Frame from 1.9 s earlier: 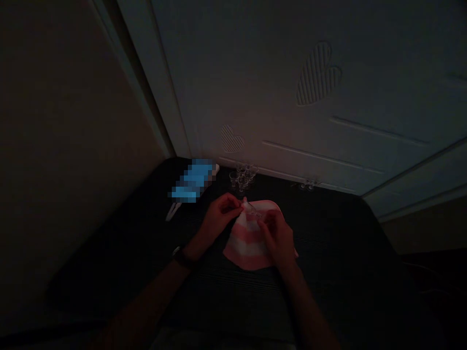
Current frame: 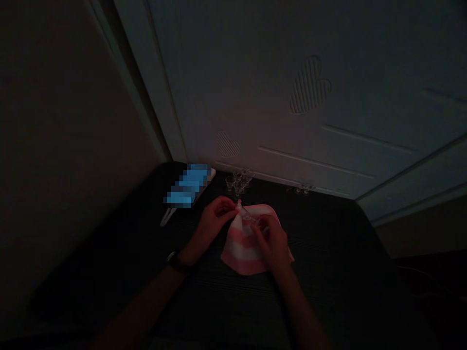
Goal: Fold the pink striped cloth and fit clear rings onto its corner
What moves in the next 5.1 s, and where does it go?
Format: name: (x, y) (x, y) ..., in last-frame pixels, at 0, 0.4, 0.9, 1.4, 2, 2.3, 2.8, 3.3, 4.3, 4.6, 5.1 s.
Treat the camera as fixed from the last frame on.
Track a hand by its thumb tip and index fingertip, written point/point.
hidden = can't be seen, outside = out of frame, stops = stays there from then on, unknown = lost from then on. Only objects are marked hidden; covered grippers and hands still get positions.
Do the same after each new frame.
pink and white striped cloth: (252, 241) (249, 242) (250, 240) (251, 240) (249, 243) (250, 242) (251, 243) (253, 245) (250, 249) (249, 251) (247, 253)
clear plastic ring: (249, 221) (246, 220) (247, 220) (250, 219) (250, 219) (250, 219) (251, 222) (250, 224) (261, 222) (257, 222) (262, 220)
left hand: (238, 212)/(234, 207) (238, 213)/(235, 208) (237, 212)/(235, 208) (237, 212)/(235, 208) (238, 214)/(236, 209) (239, 215)/(240, 207) (239, 217)/(239, 215) (239, 218)/(240, 217) (246, 220)/(249, 223) (246, 224)/(248, 219) (234, 209)/(237, 216)
right hand: (255, 226)/(257, 223) (255, 226)/(257, 226) (256, 227)/(257, 225) (260, 225)/(259, 218) (262, 226)/(259, 218) (261, 227)/(259, 218) (259, 228)/(256, 219) (263, 225)/(259, 223) (274, 217)/(270, 220) (266, 221)/(266, 220) (271, 221)/(267, 223)

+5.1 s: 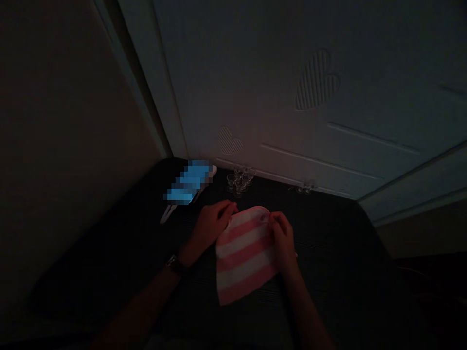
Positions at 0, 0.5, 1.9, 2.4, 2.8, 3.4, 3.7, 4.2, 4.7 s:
pink and white striped cloth: (249, 252) (249, 254) (264, 249) (263, 249) (264, 248) (264, 243) (271, 238) stops
clear plastic ring: (265, 219) (277, 219) (263, 221) (272, 217) (286, 217) (258, 225) (268, 219) (271, 220) (262, 222)
left hand: (236, 207)/(239, 214) (236, 215)/(237, 213) (240, 230)/(246, 222) (241, 233)/(248, 222) (241, 232)/(248, 220) (244, 224)/(249, 219) (244, 230)/(252, 219) (243, 229)/(247, 227) (243, 229)/(248, 226)
right hand: (274, 219)/(269, 222) (284, 217)/(281, 218) (272, 218)/(267, 220) (273, 218)/(269, 218) (287, 215)/(284, 214) (262, 222)/(259, 224) (269, 218)/(266, 218) (274, 218)/(272, 219) (264, 223)/(262, 220)

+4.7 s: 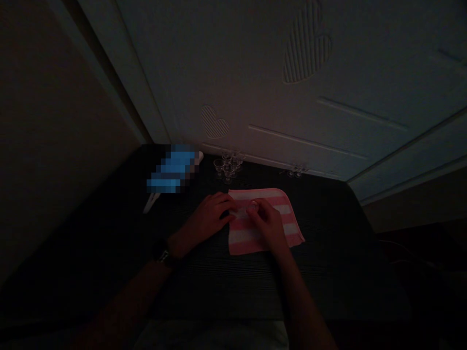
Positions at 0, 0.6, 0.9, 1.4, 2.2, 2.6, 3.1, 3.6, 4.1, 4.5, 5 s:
clear plastic ring: (250, 208) (271, 201) (246, 214) (281, 202) (280, 205) (262, 204) (255, 203) (253, 202) (241, 211) (244, 207) (244, 206)
left hand: (233, 216)/(238, 213) (234, 217)/(237, 214) (237, 223)/(241, 211) (235, 222)/(239, 212) (234, 219)/(239, 211) (232, 216)/(237, 210) (224, 201)/(225, 201) (230, 208)/(228, 210) (227, 204)/(230, 204) (230, 205)/(234, 204) (234, 207)/(234, 205)
right hand: (252, 209)/(250, 207) (270, 202)/(268, 205) (242, 220)/(243, 218) (278, 202)/(278, 205) (282, 200)/(279, 205) (270, 202)/(265, 204) (259, 211)/(258, 205) (256, 211)/(256, 201) (247, 218)/(242, 209) (251, 217)/(247, 207) (251, 216)/(248, 207)

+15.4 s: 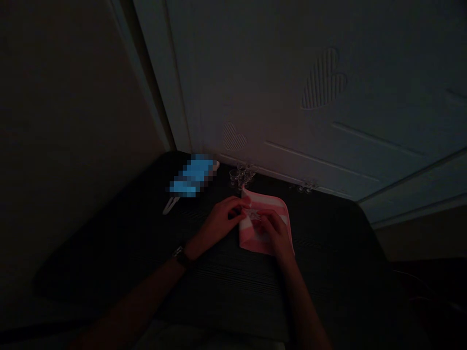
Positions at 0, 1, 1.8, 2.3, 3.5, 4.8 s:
clear plastic ring: (254, 216) (258, 219) (254, 216) (253, 214) (264, 220) (250, 220)
right hand: (264, 218)/(259, 215) (270, 215)/(260, 213) (262, 218)/(260, 207) (263, 216)/(259, 217) (274, 215)/(274, 212) (252, 228)/(253, 230)

